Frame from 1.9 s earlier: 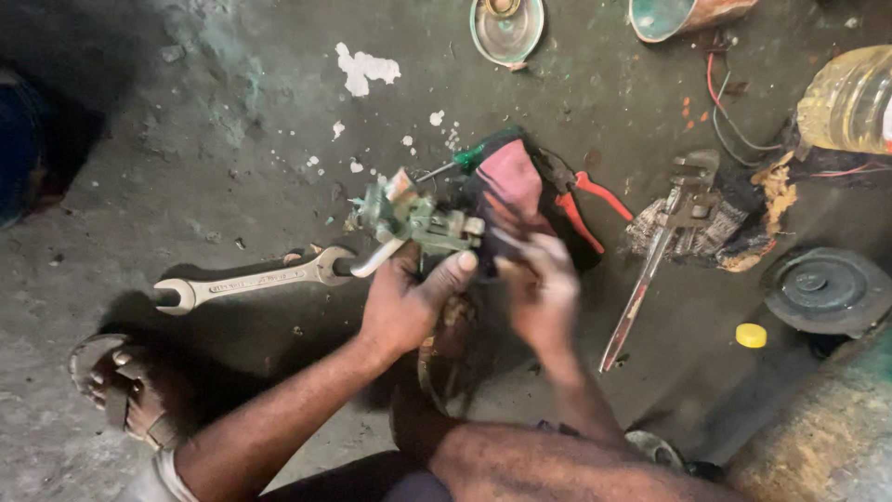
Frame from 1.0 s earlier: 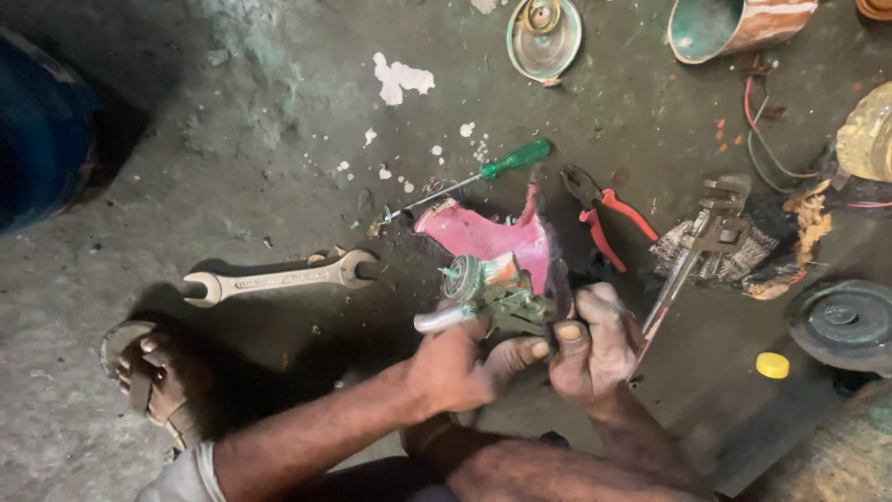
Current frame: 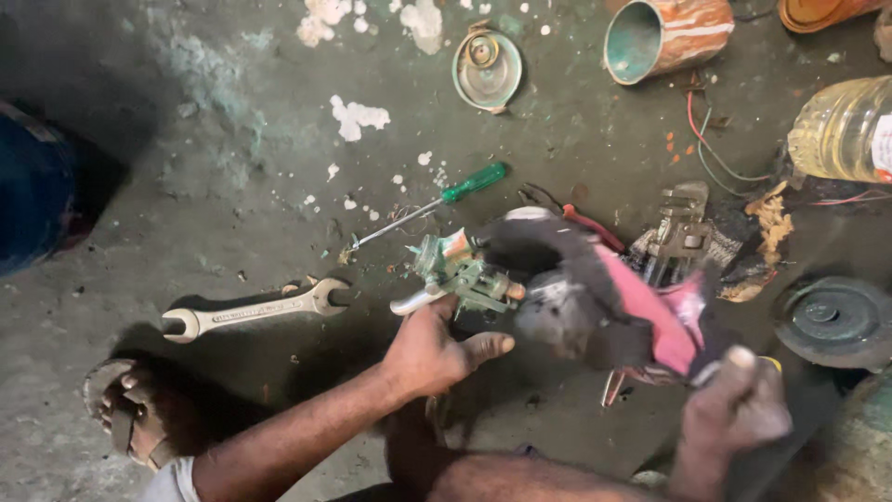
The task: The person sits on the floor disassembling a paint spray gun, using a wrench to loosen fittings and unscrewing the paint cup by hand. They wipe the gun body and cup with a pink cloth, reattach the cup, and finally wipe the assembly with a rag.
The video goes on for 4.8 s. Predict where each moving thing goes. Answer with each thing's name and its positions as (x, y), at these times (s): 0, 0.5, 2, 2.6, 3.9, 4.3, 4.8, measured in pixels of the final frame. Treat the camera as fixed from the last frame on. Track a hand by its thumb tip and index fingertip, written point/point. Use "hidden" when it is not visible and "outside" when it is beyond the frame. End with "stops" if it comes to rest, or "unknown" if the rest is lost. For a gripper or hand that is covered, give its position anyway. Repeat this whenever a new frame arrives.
paint-stained metal spray gun: (457, 275) (529, 267) (227, 217) (337, 254) (360, 266) stops
pink and black cloth: (613, 296) (606, 264) stops
small metal nozzle: hidden hidden (482, 258) (510, 295) (376, 254) (399, 258) (425, 267)
left hand: (508, 346)/(505, 296) (558, 360)/(557, 288) (175, 244)/(283, 226) (301, 286)/(387, 255) (327, 300)/(394, 285) (340, 307)/(399, 283) (334, 306)/(386, 300)
right hand: (712, 333)/(703, 352) (453, 370)/(440, 328) (466, 262)/(472, 223) (507, 326)/(511, 278) (400, 279)/(379, 231) (400, 286)/(400, 232) (404, 281)/(425, 223)

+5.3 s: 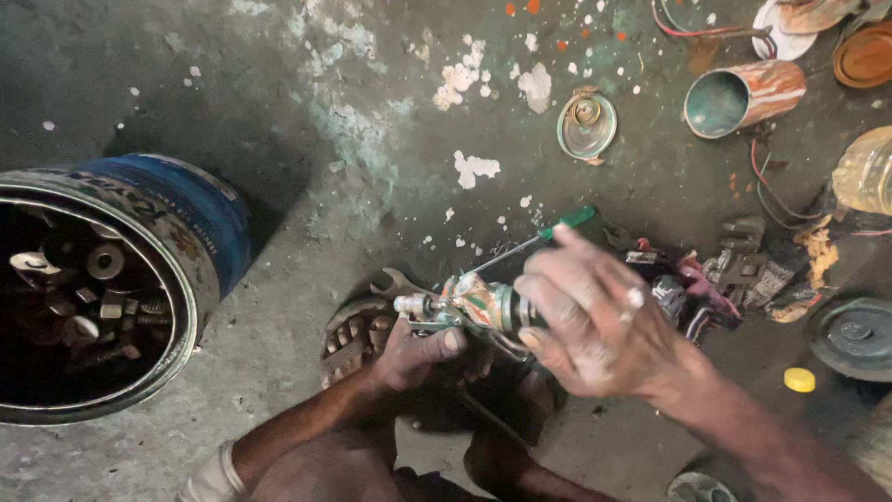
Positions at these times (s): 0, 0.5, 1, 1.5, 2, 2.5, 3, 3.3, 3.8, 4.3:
paint-stained metal spray gun: (468, 305) (475, 310) (470, 314) (479, 315) (474, 319) (476, 316) (480, 316) (480, 321) (472, 313) (433, 305)
small metal nozzle: (527, 310) hidden hidden hidden hidden hidden hidden (538, 330) (517, 322) (493, 313)
left hand: (451, 342)/(483, 339) (460, 347)/(487, 345) (452, 355)/(484, 347) (470, 352)/(486, 350) (467, 358)/(482, 352) (469, 352)/(479, 356) (475, 347)/(483, 348) (471, 355)/(483, 353) (463, 345)/(478, 334) (426, 344)/(448, 300)
right hand: (535, 335)/(551, 292) (523, 300)/(541, 296) (516, 326)/(534, 308) (524, 324)/(528, 295) (523, 312)/(539, 314) (522, 322)/(541, 308) (526, 327)/(538, 300) (540, 312)/(551, 300) (519, 332)/(524, 302) (477, 329)/(505, 292)

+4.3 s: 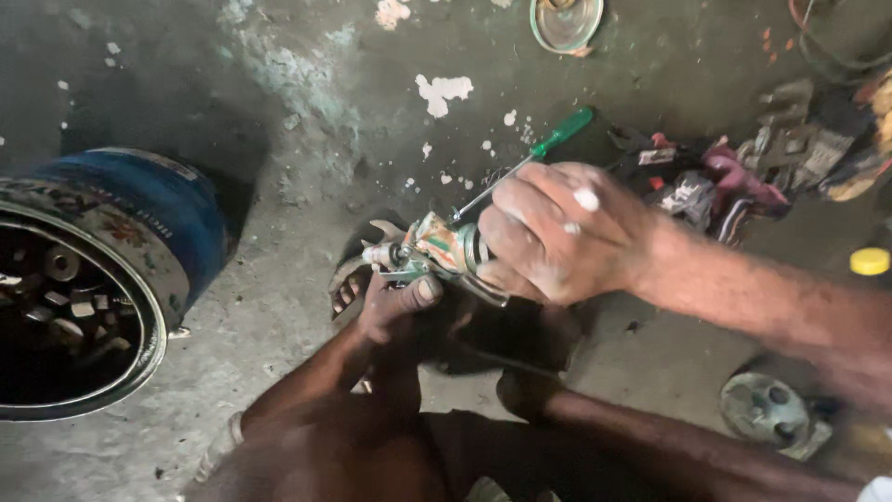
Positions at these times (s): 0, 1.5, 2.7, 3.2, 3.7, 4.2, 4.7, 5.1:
paint-stained metal spray gun: (429, 251) (372, 238) (482, 206) (450, 264) (432, 243) (428, 172) (485, 259) (423, 249)
silver open-ended wrench: (386, 233) (484, 234) (594, 169) (545, 157) (527, 195) (521, 255) (628, 206) (518, 198)
small metal nozzle: (482, 248) (406, 244) hidden hidden (500, 236) (494, 237) (488, 237) (484, 238)
left hand: (425, 291)/(448, 243) (352, 250)/(421, 223) (492, 238)/(495, 232) (456, 299)/(476, 290) (443, 281)/(473, 260) (453, 202)/(458, 205) (497, 287)/(499, 283) (456, 288)/(463, 261)
right hand: (468, 268)/(491, 224) (484, 256)/(474, 201) (534, 27)/(523, 38) outside/(522, 7) (541, 140)/(529, 180) (555, 360)/(573, 348) outside (499, 93)/(481, 82)

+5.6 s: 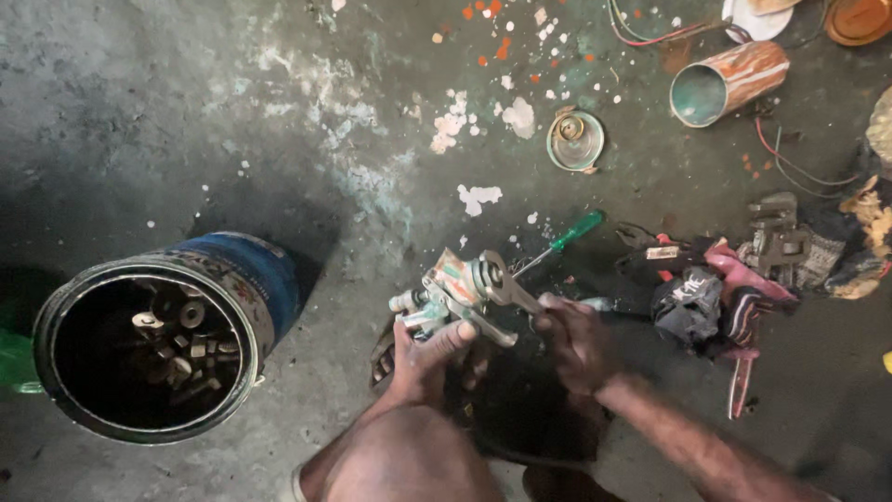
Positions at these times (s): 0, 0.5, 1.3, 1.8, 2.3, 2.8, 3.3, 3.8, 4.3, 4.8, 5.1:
paint-stained metal spray gun: (449, 287) (440, 275) (391, 281) (382, 265) (390, 262) stops
silver open-ended wrench: (532, 304) (517, 302) (670, 202) (670, 190) stops
small metal nozzle: (493, 275) (475, 251) (414, 259) (395, 244) (405, 238) stops
round brass air cap: (571, 127) (571, 127) (571, 127) (572, 124) (531, 248) (494, 294) (496, 301) (498, 307) (488, 300) (507, 289) (501, 295)
left hand: (468, 330)/(474, 311) (456, 310)/(458, 308) (384, 312)/(424, 294) (397, 303)/(415, 315) (462, 293)/(466, 255) (469, 297)/(489, 300) (486, 316)/(496, 293) (497, 314)/(499, 303) (491, 312)/(503, 306) (491, 298)/(501, 290) (492, 313)/(494, 299)
right hand: (535, 313)/(537, 308) (524, 318)/(519, 314) (642, 186)/(668, 199) (524, 102)/(549, 43) (524, 262)/(541, 203) (507, 299)/(500, 281) (504, 321)/(493, 290) (518, 338)/(491, 284) (499, 342)/(485, 293) (507, 309)/(516, 288) (513, 307)/(509, 293)

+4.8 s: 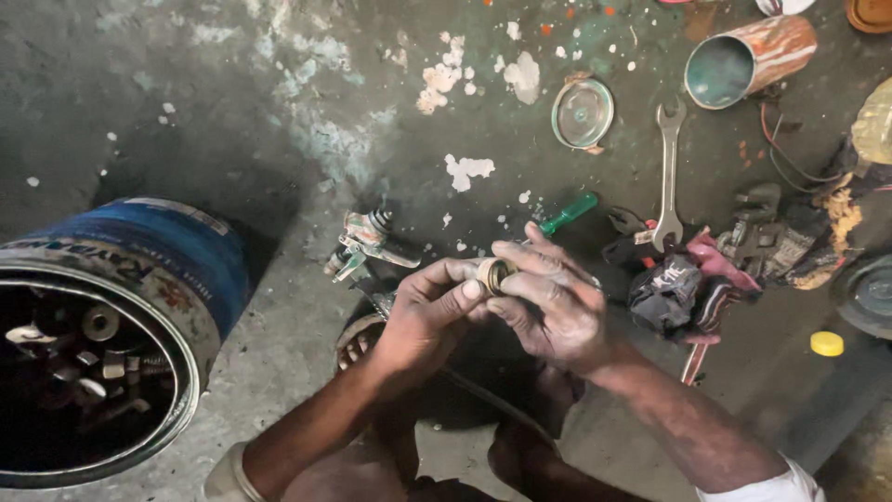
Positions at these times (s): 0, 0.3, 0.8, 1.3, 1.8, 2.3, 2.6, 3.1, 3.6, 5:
round brass air cap: (492, 276) (485, 282) (487, 290) (504, 299) (538, 296) (544, 292) (541, 291) (530, 297) (517, 300) (516, 299)
left hand: (473, 284)/(483, 275) (473, 301)/(476, 286) (472, 320)/(460, 261) (494, 339)/(494, 279) (530, 337)/(509, 272) (534, 331)/(515, 310) (535, 326)/(517, 304) (515, 322)/(509, 306) (514, 341)/(502, 324) (495, 336)/(481, 295)
right hand: (491, 299)/(504, 278) (499, 299)/(496, 284) (503, 318)/(504, 300) (512, 320)/(503, 302) (578, 334)/(533, 306) (576, 304)/(543, 287) (576, 292)/(543, 290) (555, 307)/(542, 302) (545, 306)/(523, 285) (521, 323)/(510, 296)

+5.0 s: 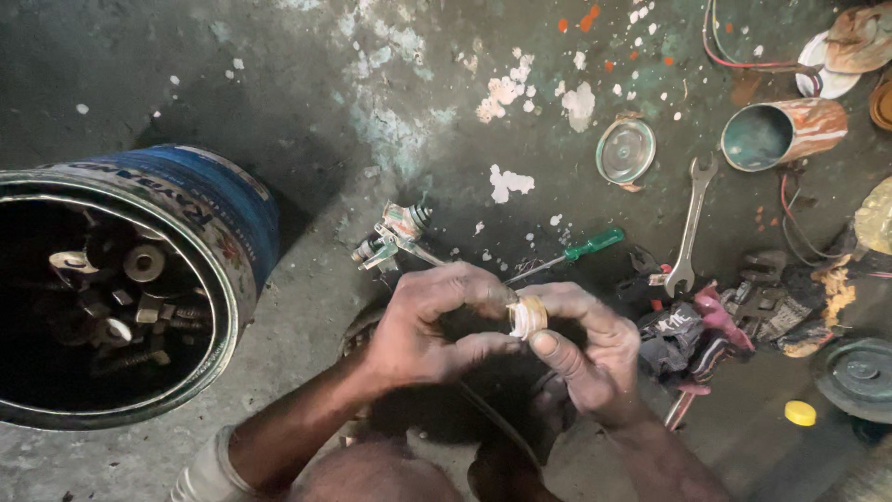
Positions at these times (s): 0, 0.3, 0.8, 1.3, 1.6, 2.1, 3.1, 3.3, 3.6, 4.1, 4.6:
round brass air cap: (528, 317) (532, 324) (535, 300) (541, 289) (533, 293) (537, 308) (531, 311) (529, 313) (530, 315) (517, 307) (510, 316)
left hand: (510, 348)/(505, 305) (507, 351)/(507, 307) (513, 303)/(521, 296) (534, 325)/(525, 282) (530, 324)/(521, 282) (529, 340)/(525, 295) (516, 335)/(514, 303) (514, 335)/(506, 310) (507, 328)/(510, 287) (489, 318)/(507, 295) (514, 312)/(514, 295)
right hand: (537, 340)/(529, 312) (526, 354)/(529, 316) (531, 327)/(542, 302) (572, 282)/(552, 292) (565, 293)/(536, 293) (564, 318)/(538, 301) (541, 346)/(548, 295) (538, 346)/(540, 296) (530, 342)/(537, 294) (509, 327)/(550, 260) (507, 331)/(554, 295)

